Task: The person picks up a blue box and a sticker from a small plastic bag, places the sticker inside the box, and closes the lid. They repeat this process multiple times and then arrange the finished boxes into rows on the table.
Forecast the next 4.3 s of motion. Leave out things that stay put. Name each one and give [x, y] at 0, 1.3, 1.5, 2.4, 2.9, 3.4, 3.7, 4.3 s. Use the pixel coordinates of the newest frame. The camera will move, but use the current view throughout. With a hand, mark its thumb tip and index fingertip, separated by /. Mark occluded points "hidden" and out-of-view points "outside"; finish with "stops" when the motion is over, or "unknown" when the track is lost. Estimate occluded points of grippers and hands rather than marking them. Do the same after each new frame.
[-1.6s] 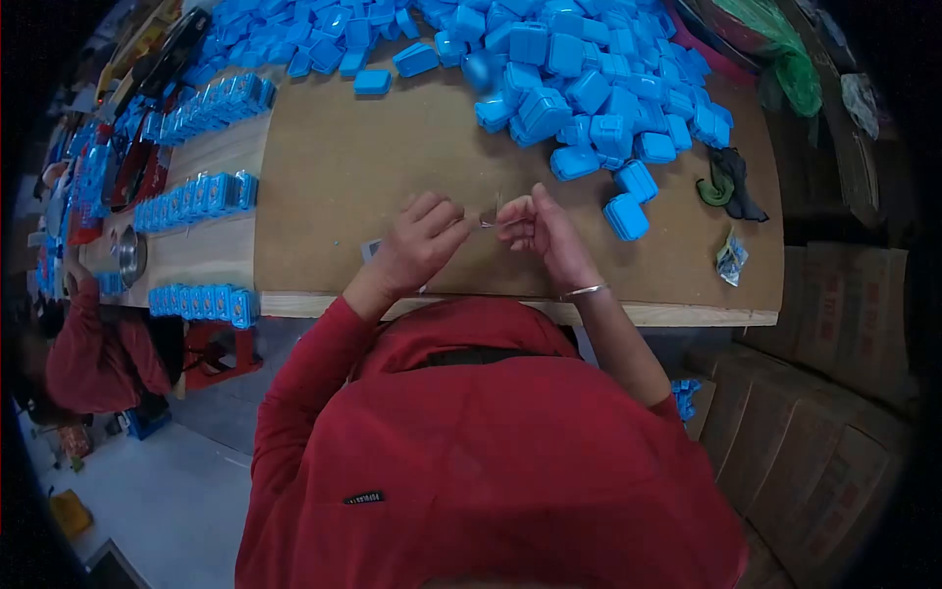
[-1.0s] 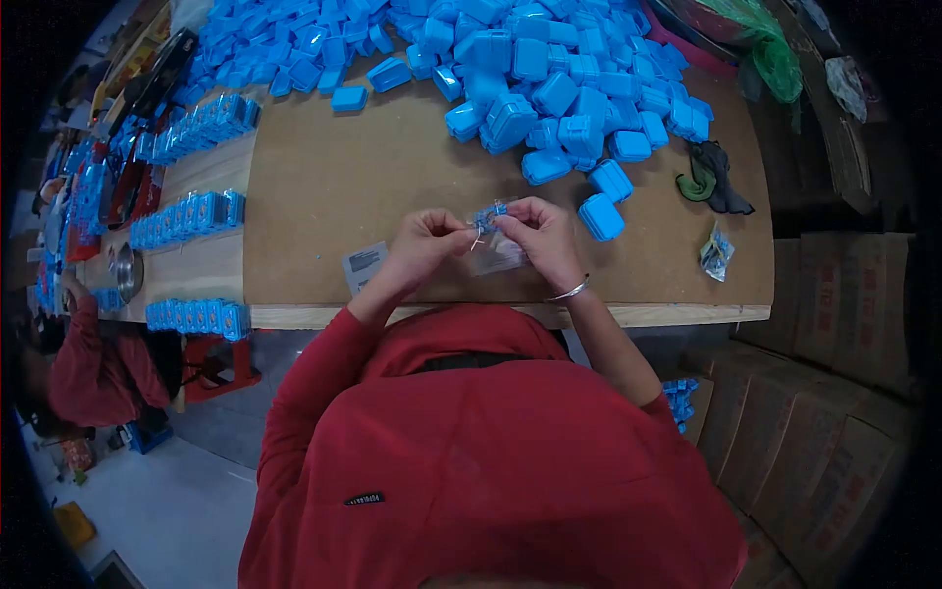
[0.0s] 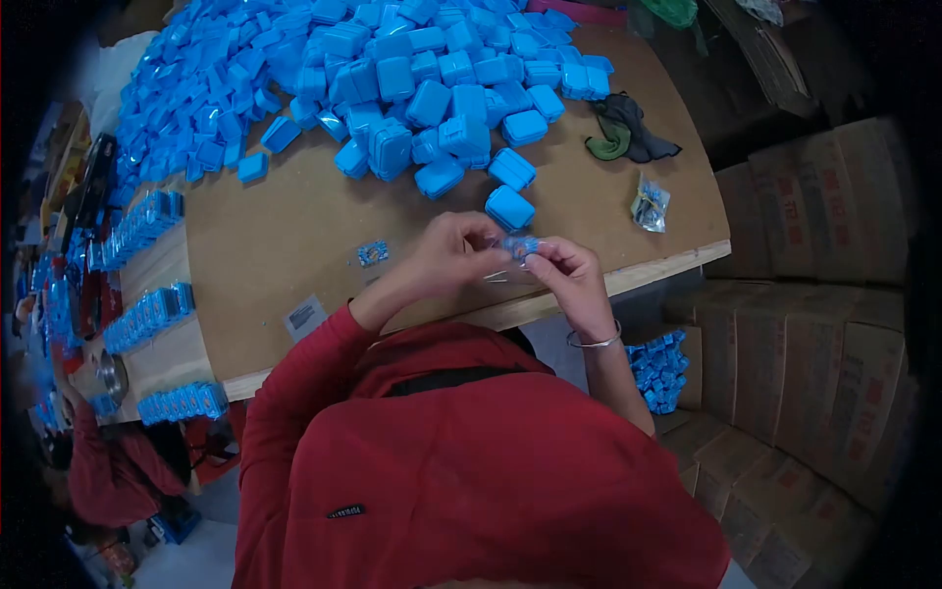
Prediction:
blue plastic box: [509, 208] [421, 238] [413, 246] [384, 246] [300, 272] [279, 302] [261, 306] [189, 410]
clear bag with printed label: [512, 250] [467, 231] [457, 236] [371, 250] [286, 279] [264, 309] [252, 312] [186, 413]
left hand: [504, 249]/[495, 238] [422, 248]/[408, 220] [417, 263]/[398, 228] [378, 263]/[361, 214] [294, 284]/[292, 262] [276, 311]/[273, 285] [259, 313]/[255, 295] [209, 399]/[193, 406]
right hand: [532, 256]/[529, 250] [478, 241]/[469, 232] [462, 239]/[454, 233] [380, 277]/[404, 172] [351, 313]/[338, 218] [301, 332]/[275, 259] [323, 283]/[315, 240] [376, 238]/[385, 233]

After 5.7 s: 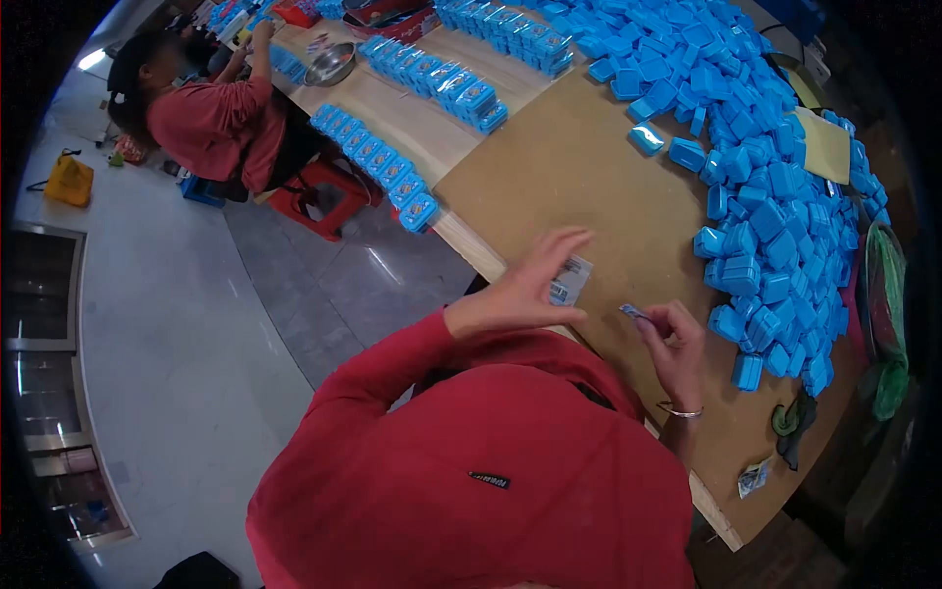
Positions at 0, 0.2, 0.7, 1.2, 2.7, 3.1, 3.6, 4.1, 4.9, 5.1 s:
blue plastic box: [739, 275] [739, 275] [739, 275] [739, 275] [742, 283] [692, 308] [663, 305] [673, 298] [670, 308] [672, 312]
clear bag with printed label: [633, 314] [626, 311] [635, 301] [635, 299] [726, 358] [713, 348] [716, 344] [705, 343] [712, 347] [713, 347]
left hand: [583, 299]/[585, 255] [621, 321]/[616, 316] [501, 234]/[484, 202] [431, 225]/[416, 199] [745, 313]/[768, 278] [715, 317]/[717, 288] [681, 304]/[681, 287] [688, 304]/[689, 280] [680, 324]/[684, 293] [678, 330]/[682, 295]
right hand: [643, 321]/[647, 320] [630, 321]/[633, 320] [651, 309]/[649, 316] [652, 308]/[650, 314] [729, 373]/[724, 373] [718, 359]/[719, 355] [725, 356]/[727, 354] [692, 354]/[695, 338] [704, 358]/[702, 348] [696, 357]/[697, 348]

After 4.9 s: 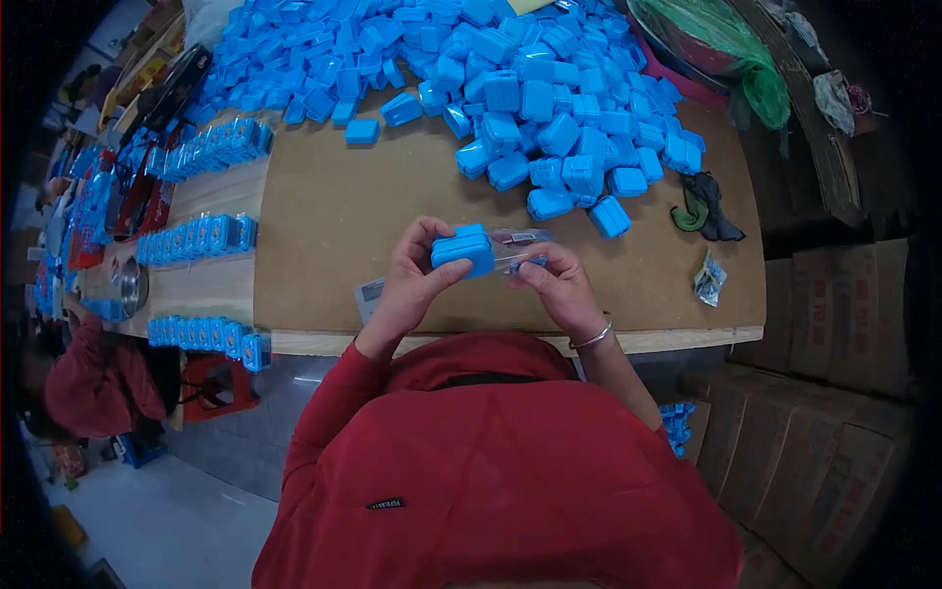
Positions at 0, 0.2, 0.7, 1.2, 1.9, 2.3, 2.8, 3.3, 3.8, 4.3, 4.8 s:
blue plastic box: [462, 253] [466, 255] [465, 264] [464, 242] [478, 245] [376, 244] [322, 255] stops
clear bag with printed label: [521, 250] [522, 250] [516, 253] [490, 228] [480, 240] [375, 243] [319, 254] stops
clear bag with printed label: hidden hidden hidden hidden hidden hidden hidden hidden [518, 268] [596, 295] [612, 298]
clear bag with printed label: hidden hidden hidden hidden hidden hidden hidden hidden [502, 269] [565, 276] [565, 276]
clear bag with printed label: [369, 299] [369, 299] [369, 299] [369, 299] [369, 299] [369, 299] [415, 281] [504, 268] [489, 265] [447, 266] [437, 257]
left hand: [467, 266]/[450, 237] [471, 272]/[450, 241] [472, 283]/[455, 247] [460, 246]/[449, 225] [474, 263]/[467, 228] [371, 260]/[367, 245] [420, 311]/[426, 288] [490, 272]/[496, 262] [492, 262]/[489, 242] [453, 258]/[436, 234] [605, 311]/[611, 297]
right hand: [522, 266]/[515, 258] [515, 272]/[509, 264] [508, 275]/[500, 259] [485, 274]/[517, 208] [471, 277]/[516, 193] [426, 288]/[429, 238] [434, 287]/[434, 265] [526, 269]/[519, 262] [517, 277]/[523, 274] [592, 284]/[601, 286] [619, 292]/[619, 285]

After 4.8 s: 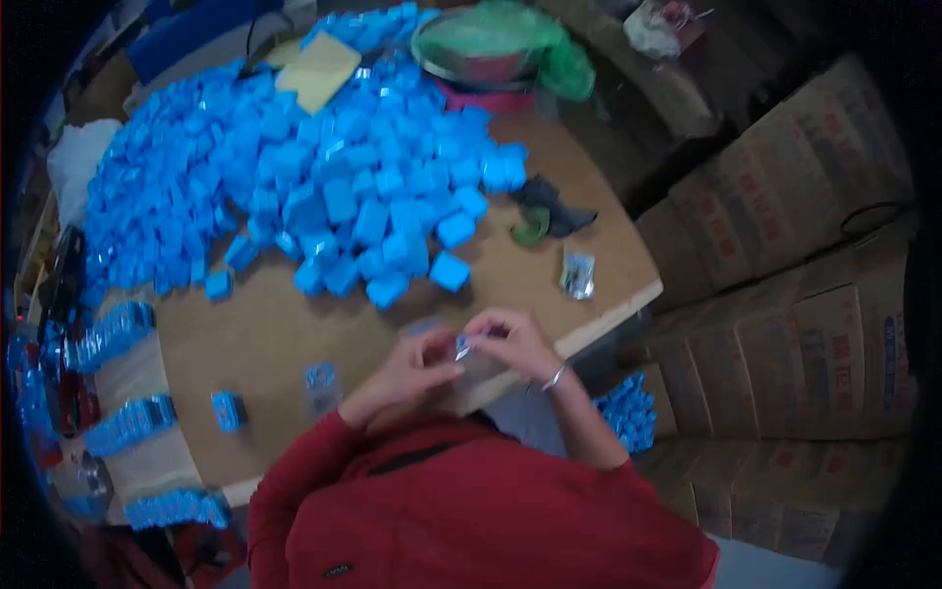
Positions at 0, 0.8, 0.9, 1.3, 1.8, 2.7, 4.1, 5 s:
blue plastic box: [387, 289] [387, 289] [387, 289] [392, 300] [369, 329] [368, 343] [360, 353] [267, 397]
clear bag with printed label: [465, 353] [429, 333] [449, 320] [437, 315] [419, 328] [407, 332] [359, 353] [266, 396]
left hand: [460, 369]/[464, 353] [412, 355]/[400, 349] [393, 350]/[380, 340] [394, 317]/[369, 300] [362, 342]/[350, 323] [360, 349]/[357, 326] [367, 379]/[351, 342] [275, 410]/[267, 402]
right hand: [471, 343]/[469, 337] [459, 325]/[455, 324] [469, 325]/[466, 320] [448, 324]/[450, 319] [417, 344]/[412, 331] [411, 344]/[400, 335] [365, 385]/[362, 312] [375, 356]/[377, 344]

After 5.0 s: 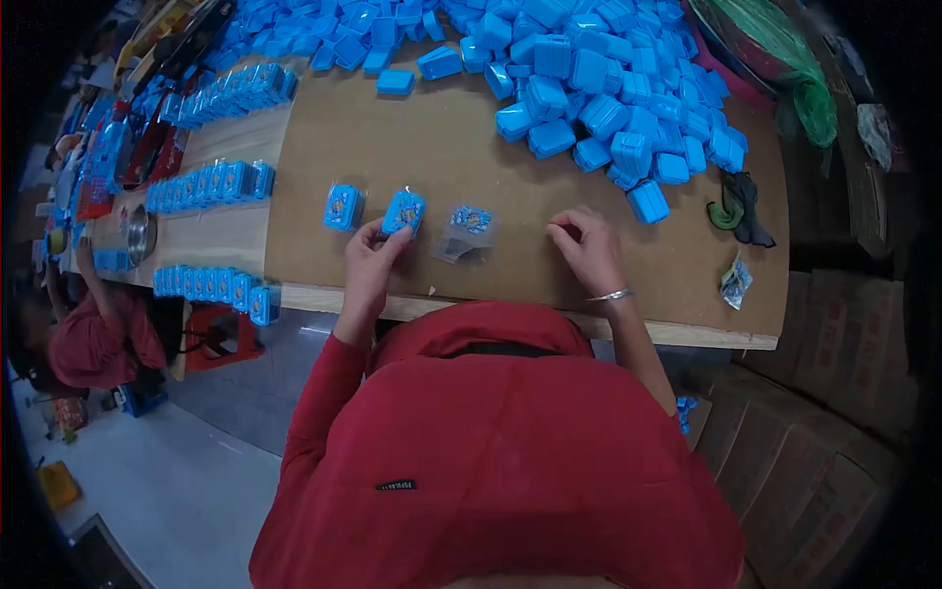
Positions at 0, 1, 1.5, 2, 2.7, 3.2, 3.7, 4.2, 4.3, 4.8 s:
blue plastic box: [551, 138] [551, 138] [551, 138] [551, 138] [530, 169] [535, 202] [551, 200] [558, 221] [555, 222] [419, 228]
clear bag with printed label: [405, 212] [384, 213] stops
clear bag with printed label: [469, 233] [580, 228] [586, 229] [586, 217] [595, 188] [581, 196] [571, 194] [564, 219] [561, 220] [418, 226]
left hand: [405, 231]/[397, 219] [536, 205]/[526, 181] [576, 227]/[558, 232] [572, 196]/[577, 206] [531, 179]/[512, 160] [532, 214]/[522, 185] [550, 226]/[536, 171] [567, 234]/[552, 180] [564, 233]/[549, 179] [347, 200]/[319, 183]
right hand: [549, 234]/[555, 224] [592, 234]/[602, 210] [607, 242]/[608, 238] [606, 233]/[605, 225] [589, 203]/[592, 192] [593, 207]/[583, 195] [543, 246]/[622, 156] [536, 251]/[605, 173] [534, 250]/[603, 173] [422, 251]/[418, 183]

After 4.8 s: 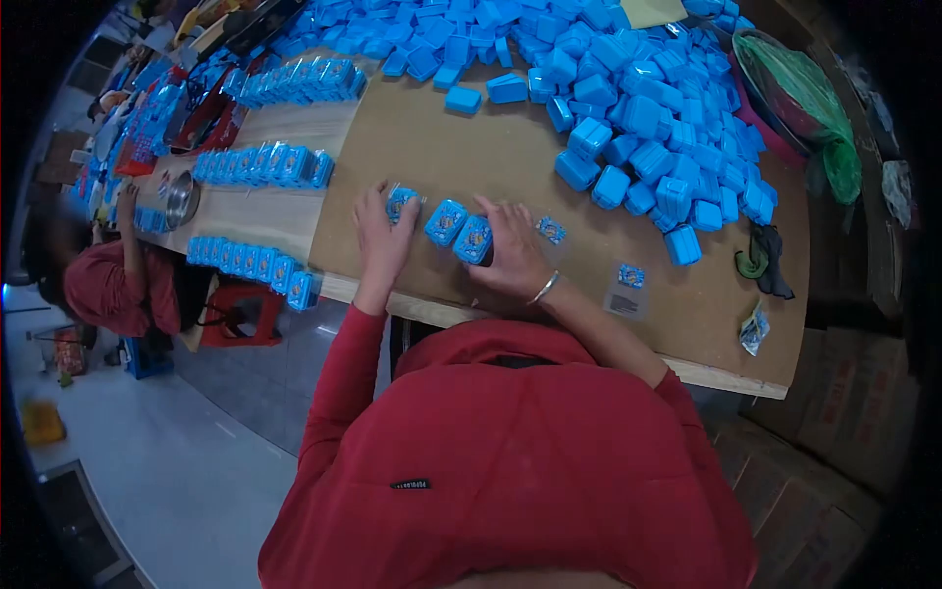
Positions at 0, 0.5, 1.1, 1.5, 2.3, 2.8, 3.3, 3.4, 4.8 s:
blue plastic box: [611, 187] [611, 187] [611, 187] [615, 177] [589, 244] [589, 244] [577, 239] [578, 246] [591, 250]
clear bag with printed label: [548, 236] [543, 229] [595, 239] [642, 232] [613, 239] [614, 237] [629, 255] [617, 261] [607, 243]
left hand: [411, 202]/[385, 181] [416, 209]/[388, 186] [593, 247]/[591, 253] [622, 207]/[626, 186] [591, 234]/[589, 234] [590, 229]/[587, 228] [572, 232]/[560, 215] [575, 247]/[564, 228] [604, 250]/[602, 212]
right hand: [475, 262]/[482, 198] [516, 247]/[533, 203] [618, 247]/[622, 241] [661, 246]/[662, 244] [638, 250]/[637, 247] [637, 259]/[635, 256] [626, 271]/[621, 268] [618, 280]/[617, 276] [573, 272]/[644, 202]

